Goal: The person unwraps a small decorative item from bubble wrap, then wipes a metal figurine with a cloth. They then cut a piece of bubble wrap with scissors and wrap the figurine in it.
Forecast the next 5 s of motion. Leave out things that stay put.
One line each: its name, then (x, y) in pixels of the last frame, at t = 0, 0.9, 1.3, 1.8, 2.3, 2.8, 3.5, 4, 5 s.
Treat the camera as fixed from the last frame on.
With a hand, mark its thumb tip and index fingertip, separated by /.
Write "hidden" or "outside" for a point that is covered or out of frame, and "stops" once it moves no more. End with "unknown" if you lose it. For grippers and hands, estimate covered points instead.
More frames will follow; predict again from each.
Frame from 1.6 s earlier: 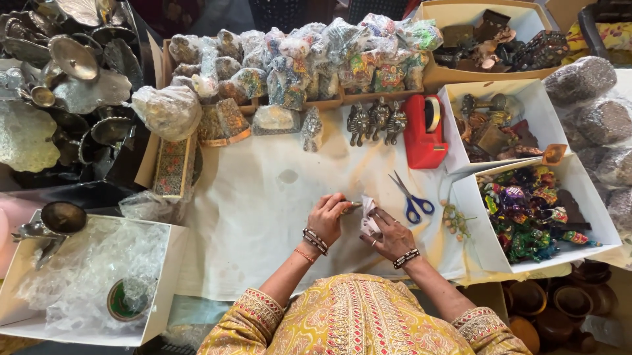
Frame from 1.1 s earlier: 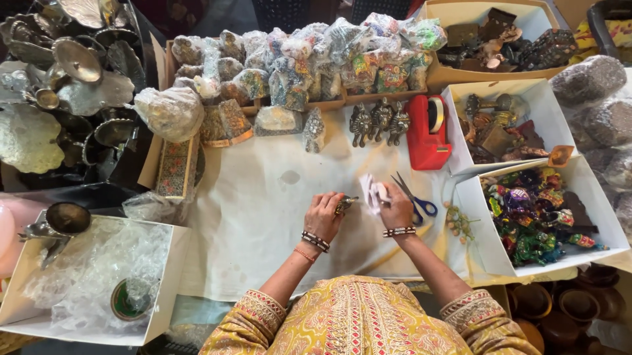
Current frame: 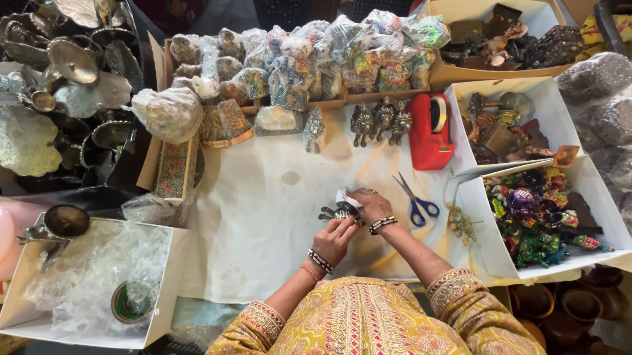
metal lion figurine: (341, 212) (345, 214) (330, 196) (314, 197) (312, 184) stops
pale pink cloth: (347, 199) (366, 212) (371, 224) (369, 218) (371, 213) (384, 191) (383, 195) (400, 186) (400, 186)
left hand: (347, 232)/(355, 226) (341, 218)/(345, 205) (336, 197)/(323, 187) (316, 206)/(292, 188) (327, 235)/(305, 216) (330, 266)/(309, 248) (307, 302)/(303, 289) (248, 323)/(239, 322) (242, 326)/(222, 325)
right hand: (357, 205)/(348, 194) (372, 211)/(368, 200) (375, 217)/(373, 208) (370, 206)/(370, 202) (372, 200)/(370, 198) (385, 197)/(378, 183) (380, 220)/(373, 196) (352, 238)/(348, 211) (365, 237)/(358, 213)

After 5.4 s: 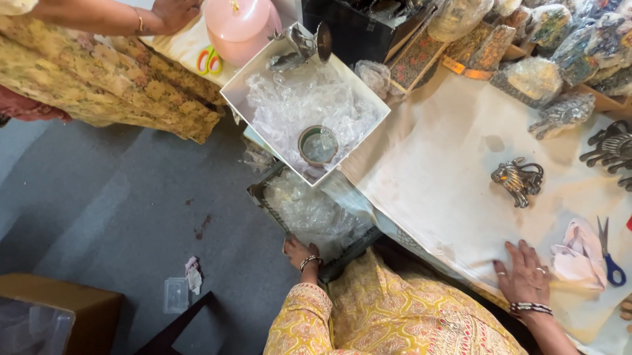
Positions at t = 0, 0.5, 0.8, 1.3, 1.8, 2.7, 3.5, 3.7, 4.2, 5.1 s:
clear bubble wrap sheet: hidden hidden hidden hidden hidden (330, 249) (361, 221) (362, 220) (368, 226) (368, 222)
left hand: (312, 242)/(291, 234) (347, 241)/(346, 237) (365, 229)/(362, 226) (368, 230)/(364, 223) (329, 242)/(324, 236) (313, 254)/(318, 246) (362, 236)/(353, 219) (368, 239)/(363, 225) (353, 224)/(352, 220) (335, 228)/(344, 210)
right hand: (496, 264)/(509, 242) (447, 257)/(449, 233) (453, 269)/(454, 242) (452, 269)/(455, 244) (457, 272)/(458, 246) (458, 264)/(459, 239) (379, 244)/(373, 239) (382, 237)/(375, 234) (397, 228)/(389, 230) (409, 225)/(406, 215)

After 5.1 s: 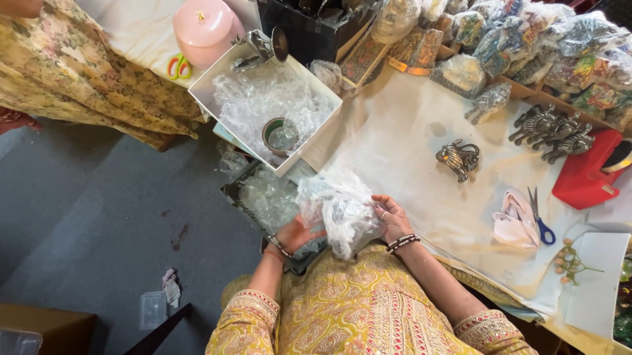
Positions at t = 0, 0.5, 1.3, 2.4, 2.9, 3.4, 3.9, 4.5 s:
clear bubble wrap sheet: (338, 207) (351, 210) (431, 232) (472, 250) (490, 260) (480, 250) (485, 214) (465, 232)
left hand: (305, 215)/(315, 199) (336, 222)/(334, 219) (296, 210)/(279, 198) (438, 233)/(452, 209) (425, 213)/(462, 208) (407, 216)/(399, 200) (468, 250)/(500, 217) (473, 217)/(466, 201)
right hand: (376, 207)/(372, 198) (393, 213)/(392, 203) (478, 251)/(478, 241) (531, 251)/(530, 235) (555, 247)/(556, 235) (570, 257)/(576, 234) (546, 243)/(537, 210) (498, 221)/(491, 215)

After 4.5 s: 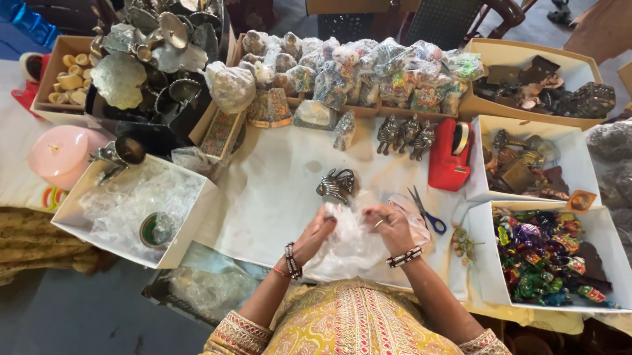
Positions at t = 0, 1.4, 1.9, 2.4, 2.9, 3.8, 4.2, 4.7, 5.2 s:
pale pink cloth: (409, 219) (409, 219) (427, 221) (428, 235) stops
clear bubble wrap sheet: (348, 237) (329, 222) (267, 195) (313, 217) (310, 227) (313, 235) (331, 239) (331, 228) (332, 237)
left hand: (338, 222)/(339, 210) (277, 200)/(284, 194) (268, 195)/(278, 179) (338, 224)/(331, 194) (293, 201)/(250, 173) (277, 192)/(282, 182) (345, 228)/(345, 204) (324, 197)/(328, 202) (352, 239)/(347, 218)
right hand: (370, 216)/(365, 213) (380, 220)/(387, 203) (409, 244)/(412, 229) (352, 216)/(349, 213) (366, 222)/(361, 216) (372, 215)/(367, 208) (360, 218)/(357, 212) (356, 232)/(355, 222) (357, 227)/(356, 221)

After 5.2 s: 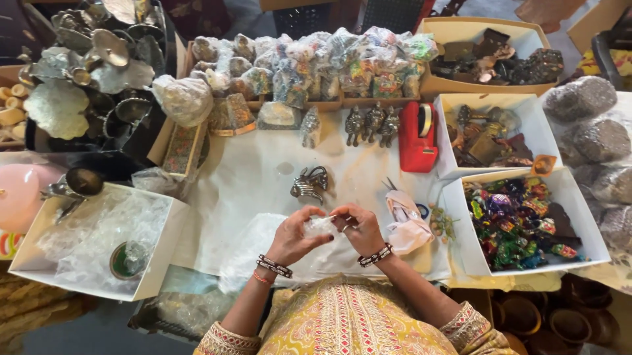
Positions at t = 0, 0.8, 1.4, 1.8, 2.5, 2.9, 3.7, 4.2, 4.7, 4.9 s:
pale pink cloth: (407, 223) (368, 224) (357, 246) stops
blue-handled scissors: (406, 199) (406, 199) (401, 204) (386, 223) (308, 237) (273, 225) (282, 201) (329, 190) (324, 201) (309, 215)
clear bubble wrap sheet: (311, 237) (317, 234) (299, 234) (294, 235) (287, 248) (254, 246) (266, 235) (281, 219) (280, 230) (290, 233)
small clear plastic scrap: hidden hidden hidden hidden hidden (259, 208) (205, 213) stops
left hand: (330, 236)/(323, 216) (321, 221)/(319, 226) (315, 222)/(311, 229) (310, 218)/(312, 224) (291, 226)/(293, 230) (270, 225)/(271, 229) (281, 218)/(274, 209) (240, 213)/(242, 207) (258, 192)/(262, 199) (271, 192)/(277, 199)
right hand: (335, 222)/(334, 216) (382, 237)/(378, 228) (404, 223)/(414, 209) (388, 229)/(382, 217) (320, 255)/(313, 229) (300, 235)/(288, 222) (290, 219)/(290, 202) (330, 207)/(333, 192) (327, 216)/(330, 197) (309, 225)/(315, 202)

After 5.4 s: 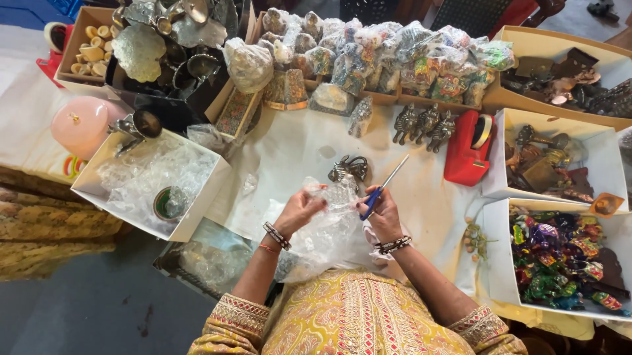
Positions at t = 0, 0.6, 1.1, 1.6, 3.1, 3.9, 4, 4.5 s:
blue-handled scissors: (377, 193) (361, 202) (332, 222) (312, 205) (353, 192) (404, 193) (401, 197) (379, 193)
clear bubble wrap sheet: (331, 227) (307, 213) (284, 207) (263, 209) (314, 218) (341, 211) (341, 209) (353, 235)
small clear plastic scrap: hidden hidden hidden (287, 179) (247, 175) stops
left hand: (323, 200)/(322, 197) (329, 208)/(328, 207) (308, 199)/(306, 196) (288, 202)/(294, 199) (308, 193)/(309, 190) (304, 187)/(306, 190) (307, 182)/(307, 187) (356, 196)/(353, 198)
right hand: (360, 204)/(367, 191) (356, 210)/(354, 196) (329, 237)/(330, 224) (317, 217)/(309, 208) (342, 202)/(348, 187) (389, 209)/(394, 193) (388, 209)/(393, 196) (364, 204)/(371, 188)

